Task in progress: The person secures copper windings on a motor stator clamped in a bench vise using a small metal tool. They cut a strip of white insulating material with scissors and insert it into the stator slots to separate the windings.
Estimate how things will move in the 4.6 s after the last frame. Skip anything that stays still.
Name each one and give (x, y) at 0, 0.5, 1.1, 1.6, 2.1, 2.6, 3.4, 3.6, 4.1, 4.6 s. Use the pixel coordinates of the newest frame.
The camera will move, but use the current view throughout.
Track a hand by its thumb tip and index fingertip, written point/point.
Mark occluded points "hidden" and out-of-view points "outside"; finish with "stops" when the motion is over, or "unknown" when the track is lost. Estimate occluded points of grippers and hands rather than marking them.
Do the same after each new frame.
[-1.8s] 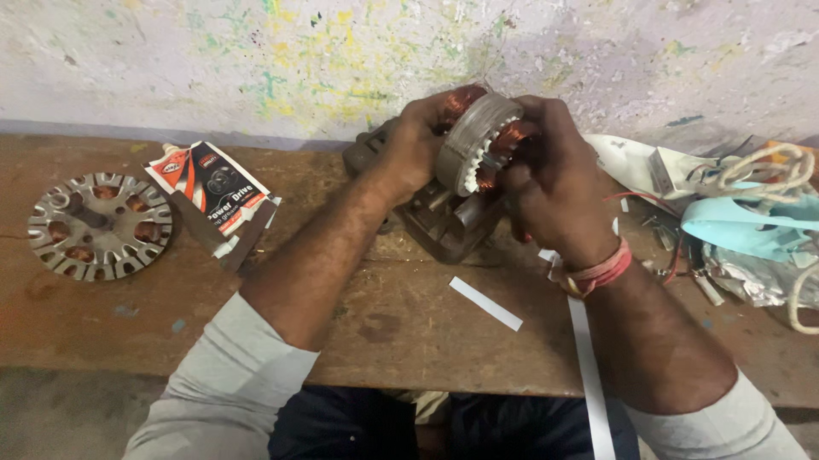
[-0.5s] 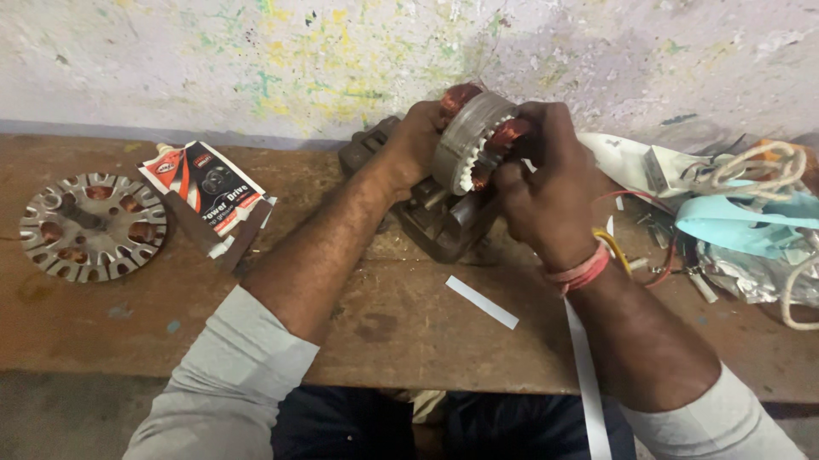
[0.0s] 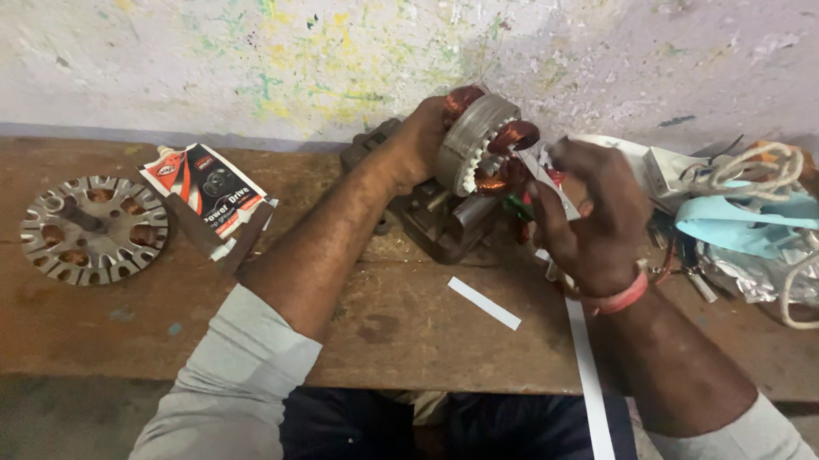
small flat metal tool: (543, 176) (521, 168) (497, 159) (546, 180) hidden hidden (497, 161) (501, 157) (505, 160) (516, 156)
left hand: (494, 139)/(506, 118) (485, 145)/(499, 125) (490, 134)/(502, 120) (492, 148)/(498, 120) (479, 134)/(495, 127) (476, 135)/(493, 130) (477, 129)/(492, 124) (493, 147)/(494, 122) (491, 153)/(498, 125) (482, 144)/(494, 130)
right hand: (537, 179)/(553, 147) (515, 200)/(514, 178) (518, 193)/(511, 169) (534, 181)/(556, 156) (517, 166)/(521, 105) (513, 160)/(523, 102) (523, 163)/(520, 110) (521, 162)/(525, 123) (521, 164)/(525, 170) (529, 160)/(529, 178)

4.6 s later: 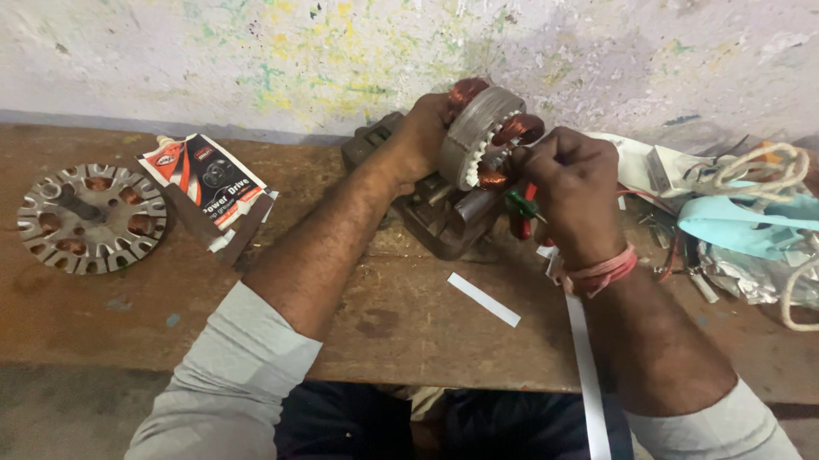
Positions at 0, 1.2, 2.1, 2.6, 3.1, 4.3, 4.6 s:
left hand: (481, 136)/(493, 122) (467, 129)/(476, 121) (462, 124)/(476, 118) (460, 128)/(478, 122) (471, 121)/(487, 114) (461, 115)/(476, 112) (447, 122)/(466, 111)
right hand: (527, 151)/(527, 169) (519, 154)/(530, 182) (509, 148)/(520, 169) (496, 145)/(530, 142) (494, 139)/(499, 130) (506, 147)/(501, 120) (519, 155)/(507, 130)

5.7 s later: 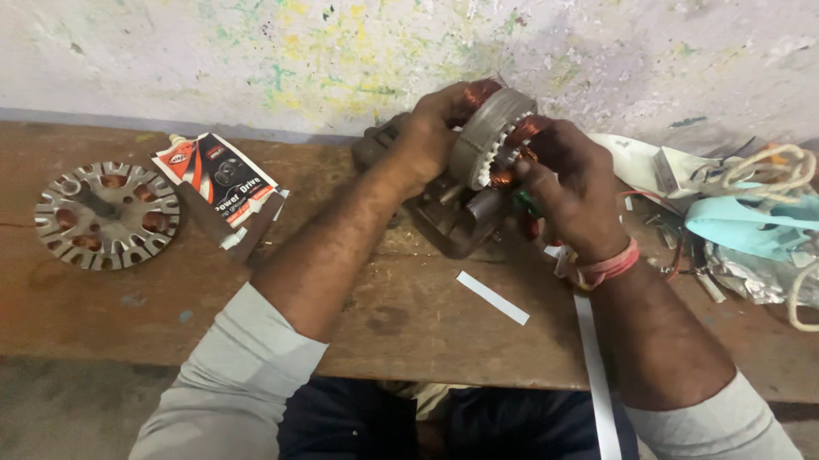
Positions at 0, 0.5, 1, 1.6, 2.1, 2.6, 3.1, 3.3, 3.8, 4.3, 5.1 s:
small flat metal tool: hidden hidden hidden hidden (544, 177) (515, 152) stops
left hand: (487, 129)/(498, 95) (484, 121)/(500, 107) (492, 140)/(505, 109) (491, 126)/(506, 117) (488, 129)/(502, 114) (500, 140)/(507, 125) (500, 154)/(504, 131) (495, 147)/(502, 132) (499, 144)/(506, 126) (501, 150)/(505, 127) (494, 149)/(501, 124)
right hand: (524, 166)/(516, 137) (537, 155)/(522, 137) (539, 149)/(522, 135) (519, 140)/(532, 115) (551, 144)/(536, 121) (528, 155)/(527, 165) (535, 157)/(520, 140) (536, 160)/(528, 163) (526, 156)/(533, 163) (530, 150)/(538, 165) (540, 161)/(540, 172)

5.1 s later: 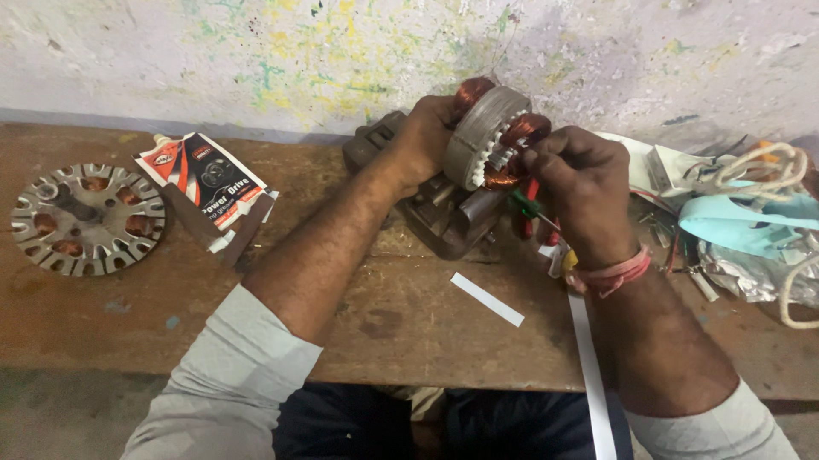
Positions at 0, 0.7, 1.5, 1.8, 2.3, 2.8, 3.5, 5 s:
left hand: (488, 147)/(495, 122) (481, 135)/(491, 127) (469, 126)/(485, 124) (461, 124)/(477, 117) (479, 122)/(483, 111) stops
right hand: (536, 160)/(535, 171) (525, 154)/(531, 178) (522, 155)/(530, 175) (514, 154)/(530, 139) (527, 160)/(521, 133) (521, 137)/(525, 123) (507, 135)/(536, 106) (547, 113)/(538, 128)

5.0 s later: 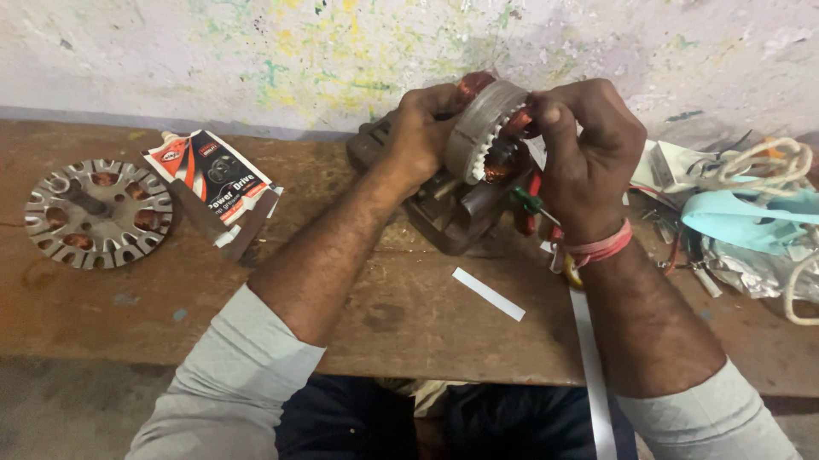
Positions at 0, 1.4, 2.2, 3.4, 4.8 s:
left hand: (480, 116)/(487, 105) (478, 116)/(487, 102) (480, 120)/(491, 108) (470, 125)/(483, 115) (443, 152)/(458, 135)
right hand: (551, 104)/(542, 119) (524, 156)/(515, 132) (522, 148)/(510, 136) (531, 148)/(514, 134) (501, 185)/(514, 149)

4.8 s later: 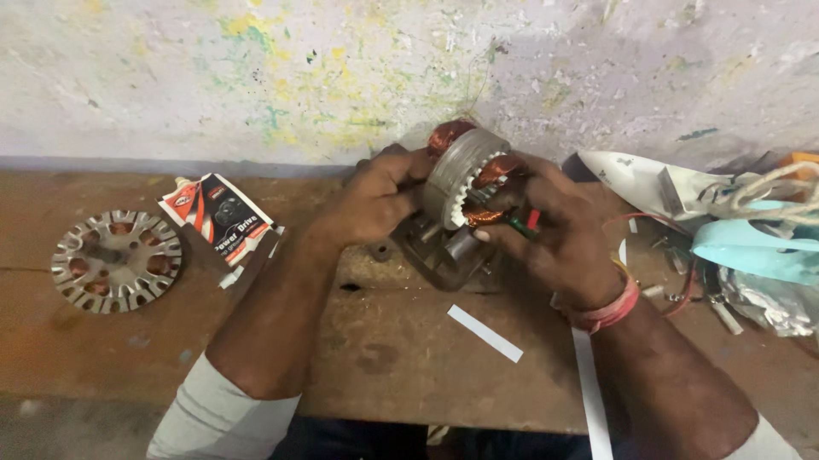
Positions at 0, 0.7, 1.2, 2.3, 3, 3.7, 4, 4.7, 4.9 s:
left hand: (430, 198)/(445, 180) (424, 200)/(448, 181) (435, 191)/(462, 168) (452, 183)/(469, 158) (444, 195)/(460, 179) (455, 193)/(463, 171) (442, 198)/(456, 174) stops
right hand: (483, 238)/(494, 202) (492, 217)/(496, 200) (492, 213)/(503, 190) (496, 206)/(486, 178) (499, 205)/(507, 194) (491, 204)/(510, 203) (487, 222)/(491, 196) (478, 211)/(489, 211) (479, 216)/(488, 209)

